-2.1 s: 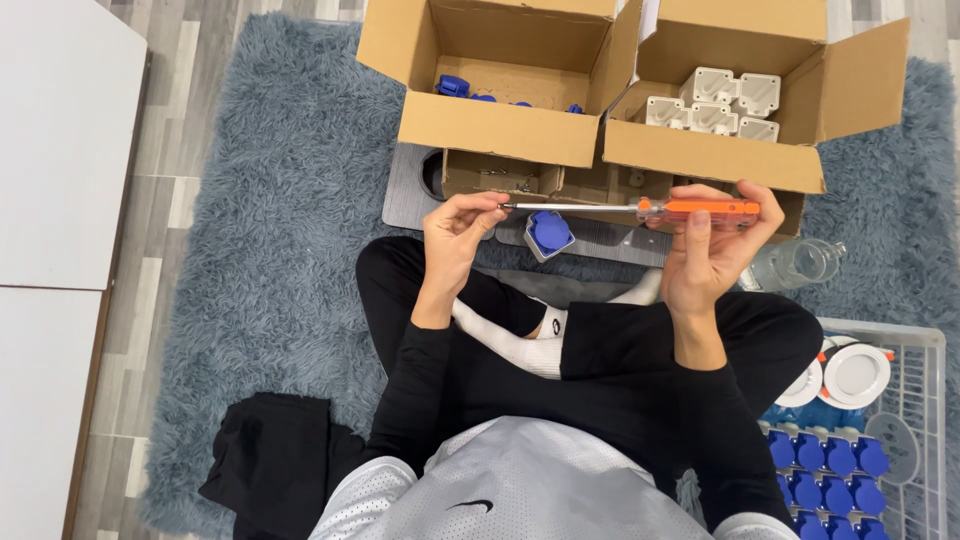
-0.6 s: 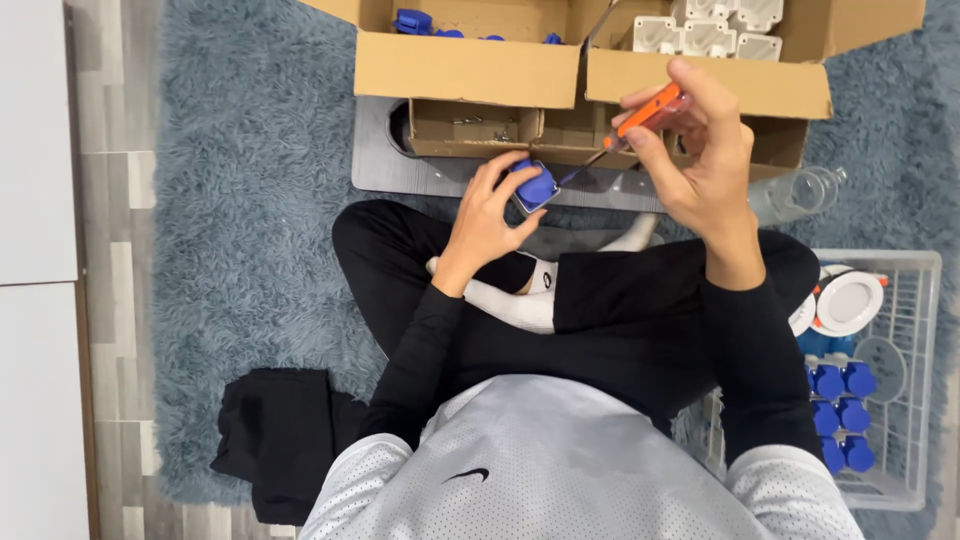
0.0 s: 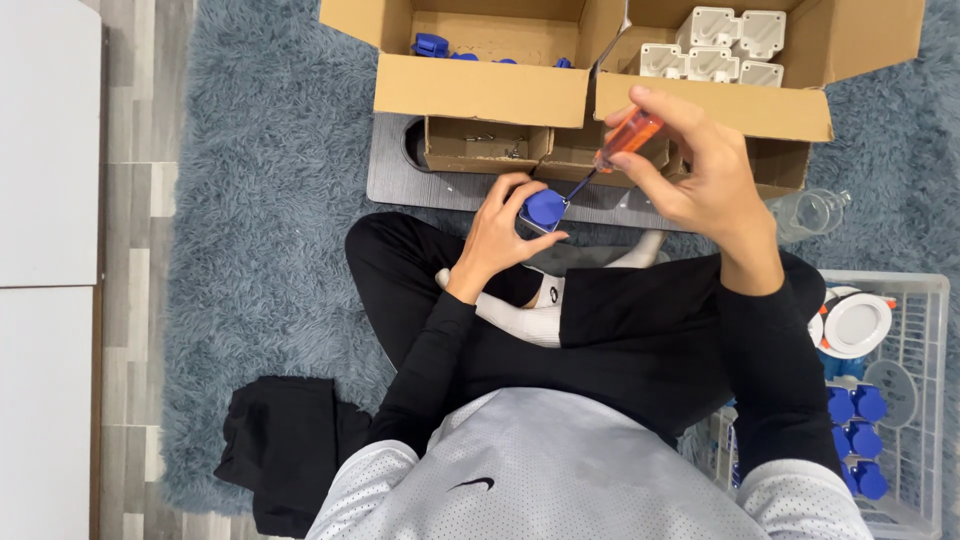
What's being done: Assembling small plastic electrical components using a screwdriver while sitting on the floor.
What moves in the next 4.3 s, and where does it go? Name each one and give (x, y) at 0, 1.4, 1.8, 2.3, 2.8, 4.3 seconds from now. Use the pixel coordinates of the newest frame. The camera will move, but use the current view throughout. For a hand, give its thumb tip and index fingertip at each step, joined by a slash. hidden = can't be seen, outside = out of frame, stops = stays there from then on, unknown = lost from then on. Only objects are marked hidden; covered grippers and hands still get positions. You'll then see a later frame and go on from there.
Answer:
right hand: (621, 154)/(639, 92) (604, 165)/(593, 97) (579, 149)/(591, 93) (610, 178)/(580, 123) (574, 139)/(594, 92) (577, 145)/(596, 104)

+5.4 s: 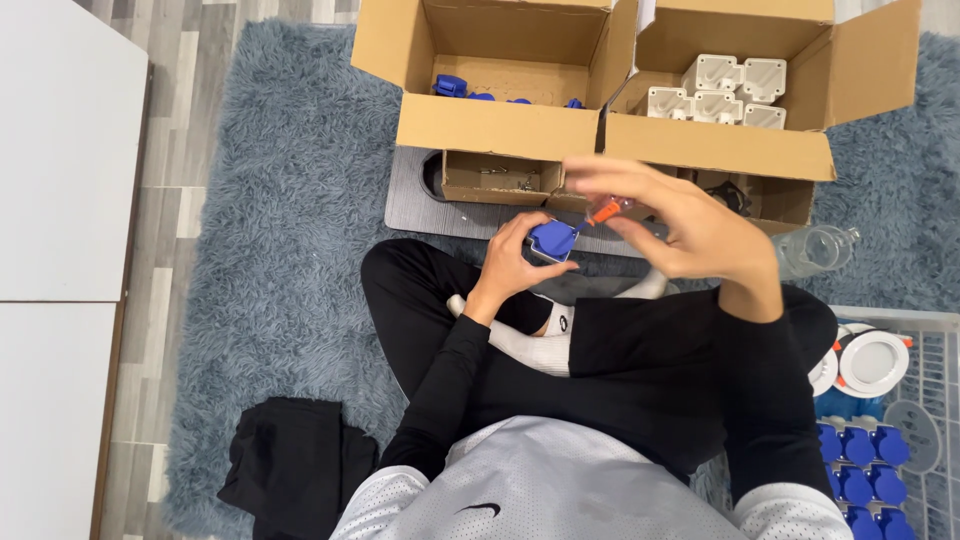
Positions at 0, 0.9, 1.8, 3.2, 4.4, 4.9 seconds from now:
orange-handled screwdriver: (602, 214) (601, 201) (596, 176) (649, 226) (633, 288) (637, 288)
small metal screw: hidden hidden hidden (510, 215) (512, 281) (519, 281)
left hand: (574, 265)/(549, 223) (575, 266)/(550, 223) (575, 267)/(547, 219) (507, 231)/(508, 202) (504, 281)/(508, 274) (513, 283)/(514, 273)
right hand: (611, 224)/(575, 187) (610, 208)/(591, 150) (594, 184)/(632, 152) (680, 222)/(728, 210) (663, 281)/(697, 267) (669, 281)/(704, 267)

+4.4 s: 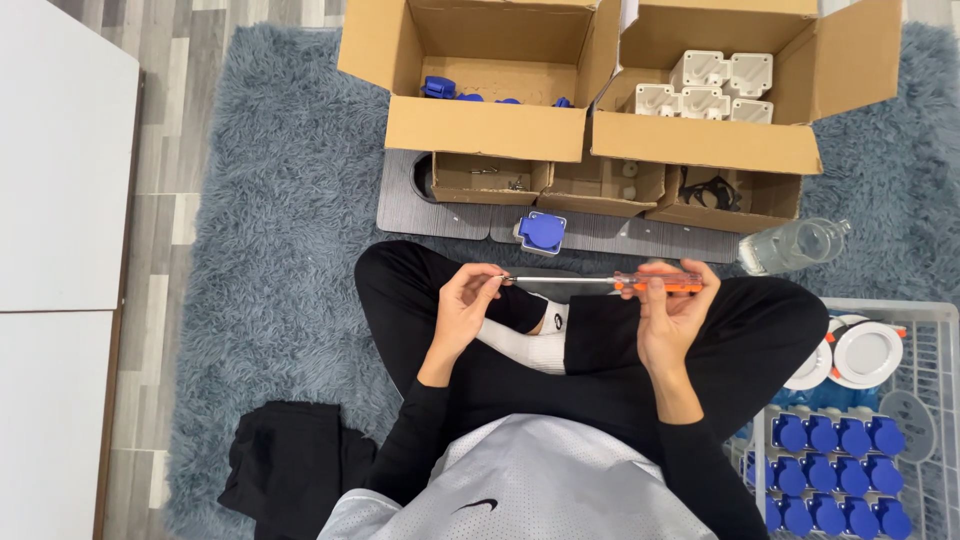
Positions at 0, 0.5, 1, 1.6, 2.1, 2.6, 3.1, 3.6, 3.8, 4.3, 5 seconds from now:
orange-handled screwdriver: (626, 283) (630, 283) (633, 282) (633, 280) (630, 280) (632, 283) (581, 296) (523, 291) (486, 278) (435, 228) (480, 213)
small metal screw: (506, 279) (513, 279) (514, 278) (511, 277) (510, 278) (514, 296) (518, 301) (524, 308) (527, 311) (506, 247) (517, 243)
left hand: (498, 280)/(501, 272) (506, 281)/(507, 272) (508, 279)/(509, 271) (503, 278)/(506, 272) (501, 277)/(504, 274) (513, 289)/(512, 283) (574, 319)/(579, 283) (531, 302)/(520, 257) (496, 286)/(459, 239) (441, 230)/(362, 191) (489, 215)/(446, 178)
right hand: (655, 276)/(689, 262) (662, 276)/(696, 262) (664, 275)/(698, 261) (664, 277)/(700, 261) (664, 280)/(702, 261) (662, 279)/(710, 254) (564, 304)/(597, 265) (557, 289)/(579, 245) (551, 274)/(572, 237) (525, 251)/(547, 221) (526, 253)/(544, 233)

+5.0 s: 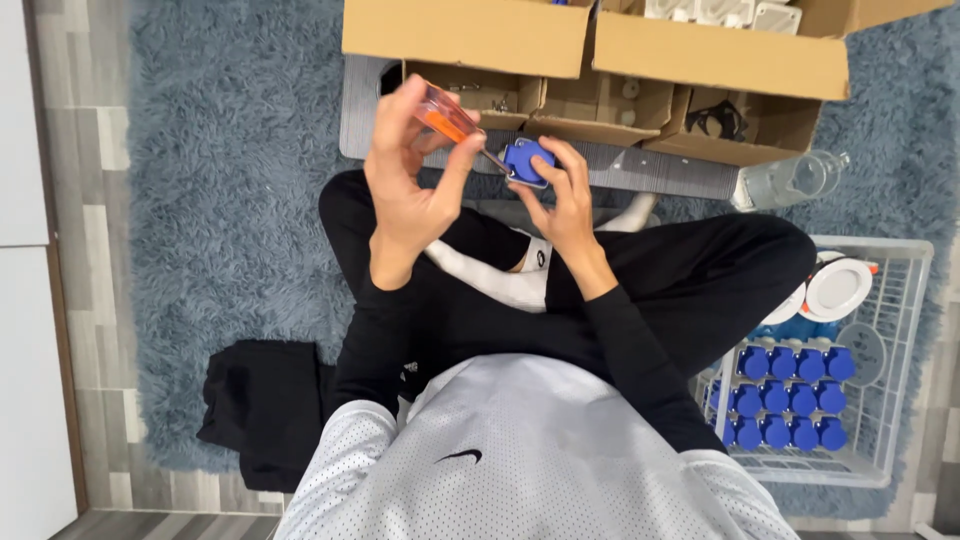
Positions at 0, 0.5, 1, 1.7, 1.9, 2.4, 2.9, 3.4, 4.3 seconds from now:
orange-handled screwdriver: (463, 135) (501, 130) (504, 130) (508, 131) (516, 140) stops
left hand: (475, 138)/(421, 87) (526, 142)/(505, 90) (512, 143)/(518, 82) (528, 143)/(523, 87) (512, 141)/(535, 100) (513, 139)/(537, 93) (512, 140)/(538, 92) (525, 140)/(539, 88) (523, 141)/(537, 89)

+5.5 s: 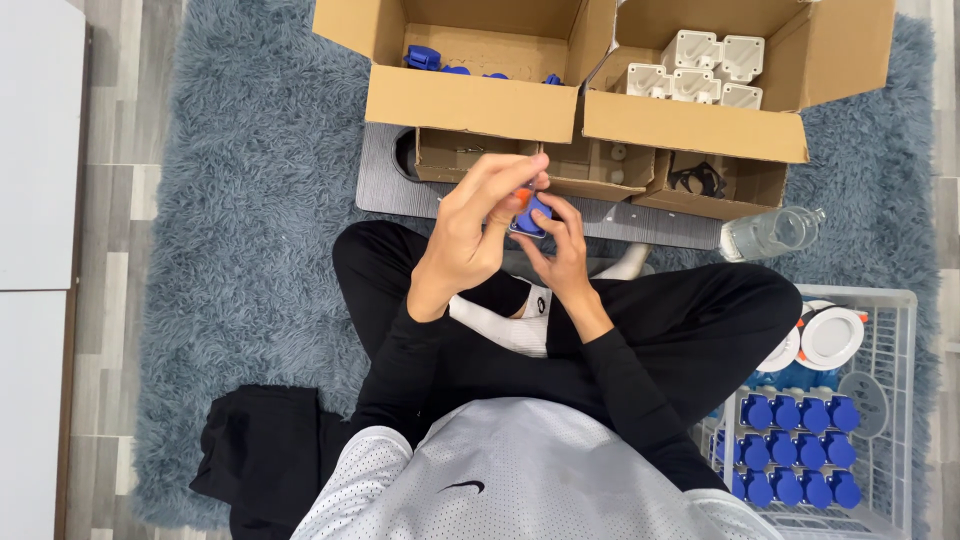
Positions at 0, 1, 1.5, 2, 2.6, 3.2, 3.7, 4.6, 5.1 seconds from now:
orange-handled screwdriver: (522, 195) (521, 195) (519, 201) (516, 206) (521, 212) (438, 175) (443, 149) (394, 209) (440, 239)
small metal screw: hidden hidden hidden hidden hidden hidden hidden (522, 195) (557, 251)
left hand: (522, 197)/(549, 159) (531, 204)/(539, 159) (540, 206)/(537, 163) (538, 208)/(533, 168) (530, 217)/(543, 187) (446, 177)/(415, 134) (443, 155)/(402, 126) (368, 215)/(285, 211) (413, 239)/(341, 210)
right hand: (513, 233)/(532, 212) (515, 233)/(533, 216) (517, 232)/(534, 219) (516, 232)/(533, 220) (512, 232)/(533, 217) (513, 233)/(532, 213) (513, 231)/(532, 211) (523, 237)/(547, 206) (572, 241)/(558, 225)

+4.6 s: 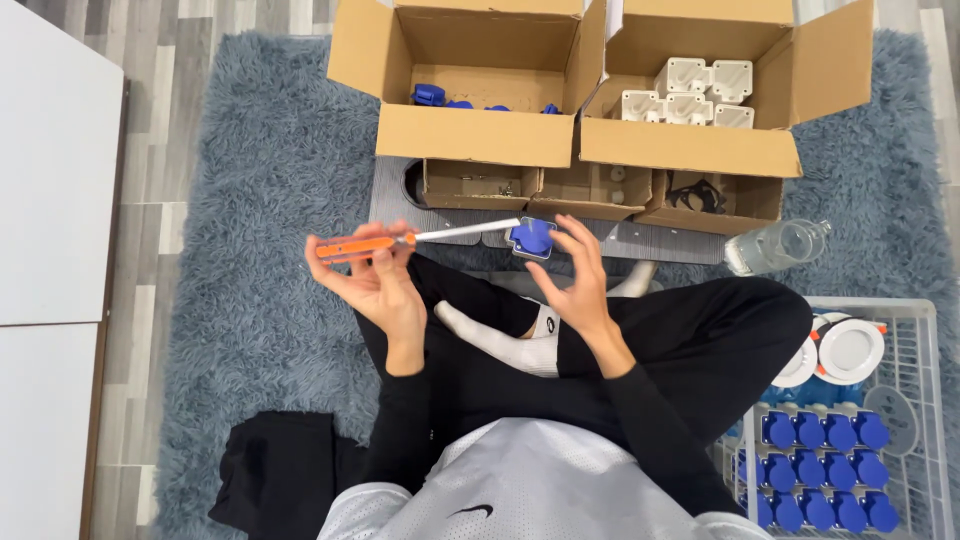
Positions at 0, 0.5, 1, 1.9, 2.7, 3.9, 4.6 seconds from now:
orange-handled screwdriver: (405, 240) (448, 266) (445, 268) (445, 267) (425, 268) (470, 241) (511, 236)
small metal screw: (525, 222) (563, 274) (559, 273) (553, 272) (515, 268) (522, 249) hidden
left hand: (380, 246)/(304, 245) (422, 268)/(355, 243) (419, 270)/(351, 245) (422, 271)/(355, 246) (410, 272)/(336, 248) (469, 249)/(410, 206) (535, 250)/(513, 205)
right hand: (529, 262)/(550, 232) (576, 264)/(562, 249) (566, 283)/(566, 265) (562, 279)/(560, 270) (548, 264)/(539, 250) (519, 255)/(541, 219) (524, 255)/(543, 221)

